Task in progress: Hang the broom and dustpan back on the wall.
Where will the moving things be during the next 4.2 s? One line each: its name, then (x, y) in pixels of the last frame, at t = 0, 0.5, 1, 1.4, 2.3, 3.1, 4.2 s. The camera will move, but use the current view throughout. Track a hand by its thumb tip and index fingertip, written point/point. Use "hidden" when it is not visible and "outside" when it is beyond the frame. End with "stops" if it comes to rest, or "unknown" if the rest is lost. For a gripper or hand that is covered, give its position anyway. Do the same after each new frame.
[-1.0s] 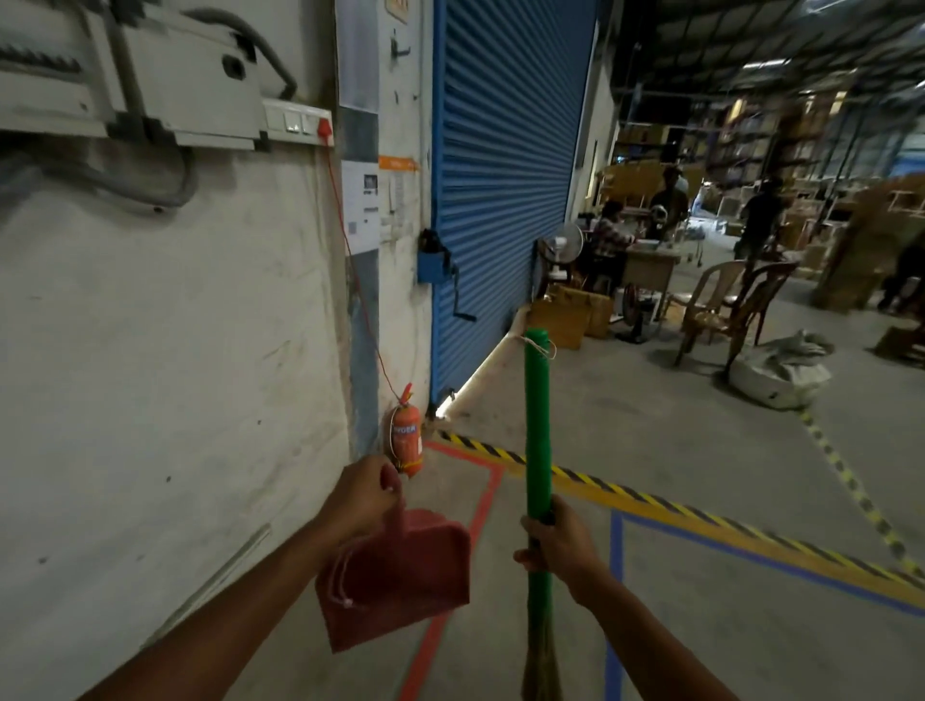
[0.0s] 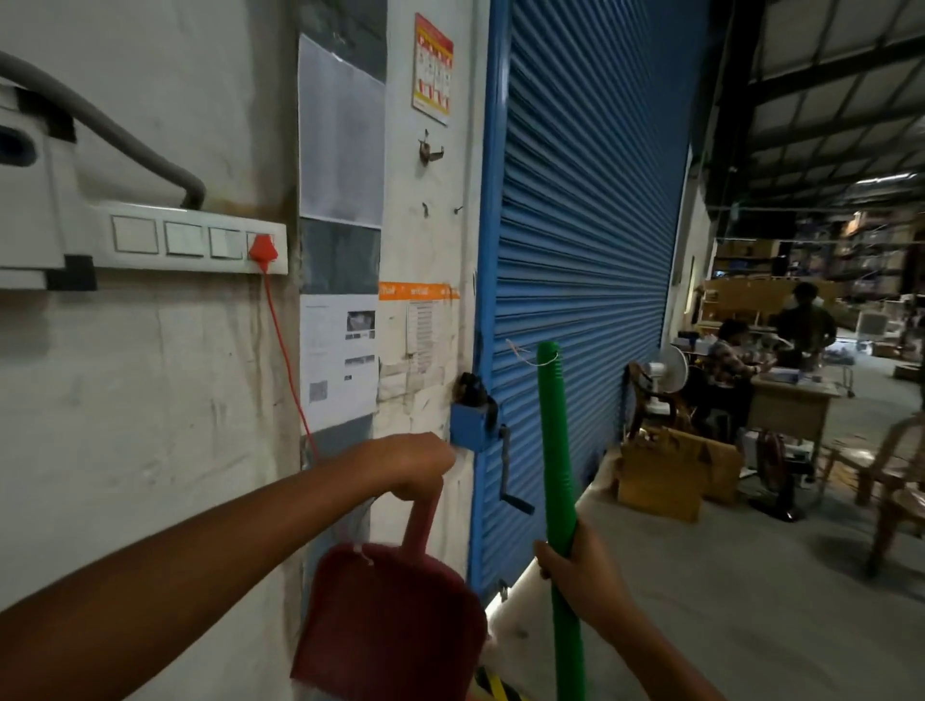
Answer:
red plastic dustpan: (390, 614) (513, 455) (503, 354) (475, 307) (462, 297) (420, 267) (415, 261)
green-handled broom: (561, 523) (577, 403) (581, 303) (542, 269) (496, 262) (496, 216) (477, 235)
left hand: (418, 489)/(421, 481) (497, 358)/(497, 355) (499, 259)/(503, 261) (474, 214)/(478, 214) (451, 212)/(457, 210) (431, 183)/(439, 170) (435, 152)/(435, 152)
right hand: (539, 553)/(546, 544) (561, 389)/(558, 398) (552, 315)/(557, 318) (514, 279)/(517, 281) (470, 267)/(475, 270) (458, 206)/(461, 209) (442, 242)/(448, 244)

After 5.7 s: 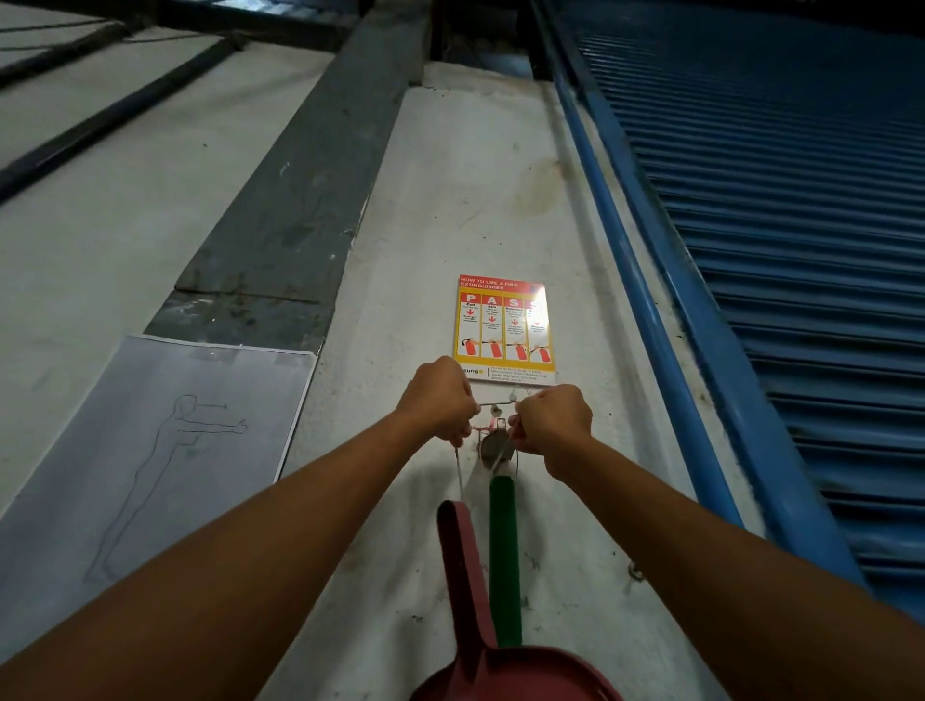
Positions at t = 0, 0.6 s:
red plastic dustpan: (502, 678) outside
left hand: (475, 405)/(468, 410) (459, 475)/(456, 485)
right hand: (521, 404)/(520, 410) (530, 463)/(530, 473)

